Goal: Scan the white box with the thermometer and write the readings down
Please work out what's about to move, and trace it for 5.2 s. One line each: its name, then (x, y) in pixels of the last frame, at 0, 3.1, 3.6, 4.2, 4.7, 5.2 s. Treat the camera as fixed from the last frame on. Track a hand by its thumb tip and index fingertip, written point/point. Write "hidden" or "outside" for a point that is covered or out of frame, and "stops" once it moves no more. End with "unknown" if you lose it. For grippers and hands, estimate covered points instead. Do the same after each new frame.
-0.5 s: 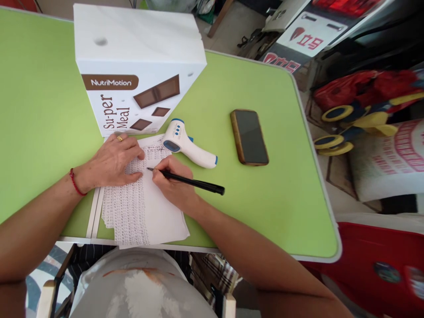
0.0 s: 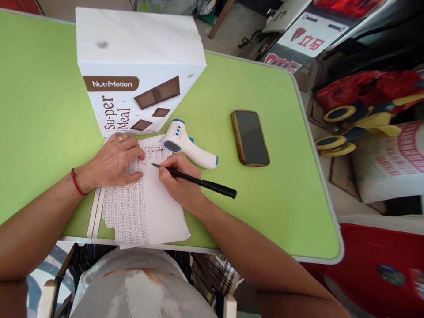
white NutriMotion box: (138, 71) (142, 95) (142, 94) (134, 80) (150, 65) (150, 65)
white and blue infrared thermometer: (187, 145) (169, 167) (169, 167) (178, 141) (184, 137) (184, 137)
black pen: (195, 180) (168, 208) (168, 208) (168, 208) (168, 208) (173, 173)
left hand: (141, 172)/(140, 161) (125, 134)/(115, 115) (128, 129)/(118, 114) (127, 128)/(105, 99) (124, 128)/(93, 104) (133, 141)/(131, 124)
right hand: (161, 168)/(163, 172) (151, 182)/(150, 178) (150, 183)/(146, 177) (171, 153)/(176, 144) (161, 162)/(165, 160) (168, 162)/(168, 148)

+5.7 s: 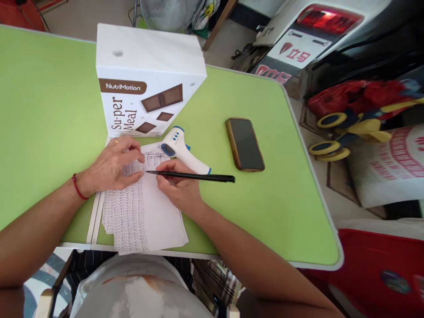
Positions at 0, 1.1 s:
black pen: (191, 176) (183, 184)
left hand: (141, 170)/(142, 161) (140, 181)/(140, 168)
right hand: (157, 175)/(158, 172) (153, 179)/(157, 184)

